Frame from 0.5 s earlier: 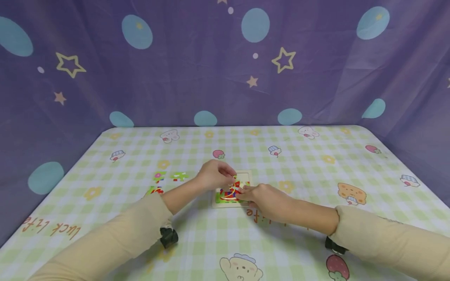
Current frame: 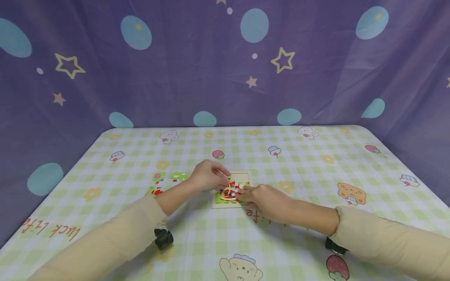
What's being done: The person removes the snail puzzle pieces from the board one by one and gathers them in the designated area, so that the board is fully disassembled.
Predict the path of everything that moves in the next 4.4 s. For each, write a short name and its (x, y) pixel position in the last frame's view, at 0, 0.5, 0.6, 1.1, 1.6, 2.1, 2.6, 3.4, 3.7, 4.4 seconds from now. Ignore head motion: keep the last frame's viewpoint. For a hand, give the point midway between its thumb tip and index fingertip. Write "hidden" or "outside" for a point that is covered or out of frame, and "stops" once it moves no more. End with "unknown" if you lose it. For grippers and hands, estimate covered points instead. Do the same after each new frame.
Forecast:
snail puzzle piece with red and yellow shell center: (231, 187) (218, 187) (214, 188) (196, 188) (176, 194) stops
left hand: (225, 180) (212, 181) (208, 180) (191, 180) (172, 186) (170, 186) (171, 186) (190, 180) (211, 180) (234, 186)

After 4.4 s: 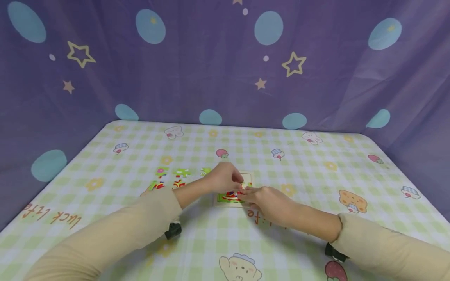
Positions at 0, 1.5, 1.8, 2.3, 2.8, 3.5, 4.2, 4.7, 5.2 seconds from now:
cream and green puzzle piece with snail face: (246, 186) (246, 186) (247, 186) (246, 186) (241, 171) (211, 188) (202, 188) stops
left hand: (237, 185) (238, 185) (238, 185) (239, 184) (234, 170) (206, 182) (195, 184) (205, 180) (219, 195)

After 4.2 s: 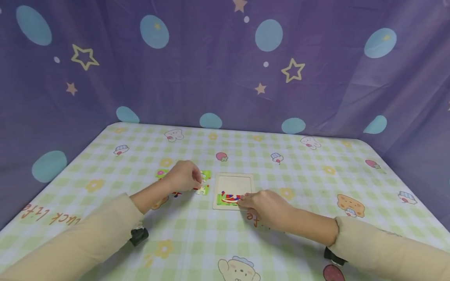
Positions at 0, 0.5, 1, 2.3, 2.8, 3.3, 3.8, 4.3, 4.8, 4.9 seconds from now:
green corner puzzle piece with snail tail: (221, 199) (221, 199) (221, 199) (222, 201) (224, 200) (224, 196) (224, 194) (198, 191) (161, 200) (154, 203)
left hand: (195, 186) (205, 182) (218, 197) (218, 199) (218, 198) (219, 196) (217, 189) (191, 185) (156, 195) (151, 198)
right hand: (238, 207) (238, 209) (238, 207) (233, 194) (234, 190) stops

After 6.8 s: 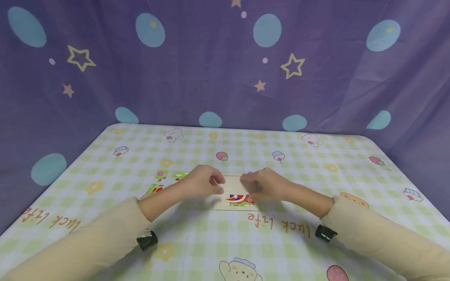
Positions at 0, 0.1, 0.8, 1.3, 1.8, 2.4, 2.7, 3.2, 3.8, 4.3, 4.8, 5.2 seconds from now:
edge puzzle piece with red and blue shell stripes: (236, 200) (236, 200) (238, 200) (238, 199) (238, 199) (238, 199) (233, 192) (211, 192) (186, 201) (174, 206) stops
left hand: (218, 188) (220, 190) (229, 198) (230, 199) (229, 196) (229, 195) (223, 189) (202, 187) (179, 195) (166, 202) stops

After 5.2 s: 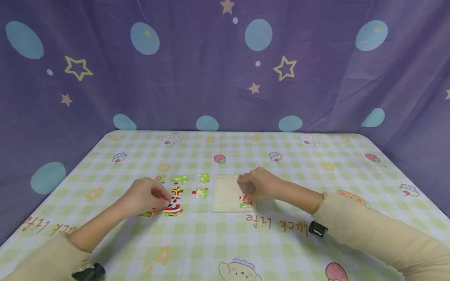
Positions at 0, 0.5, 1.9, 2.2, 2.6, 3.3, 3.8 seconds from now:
left hand: (165, 203) (188, 186) (240, 198) (242, 199) (243, 197) (239, 192) unknown
right hand: (236, 191) (236, 190) (245, 193) stops

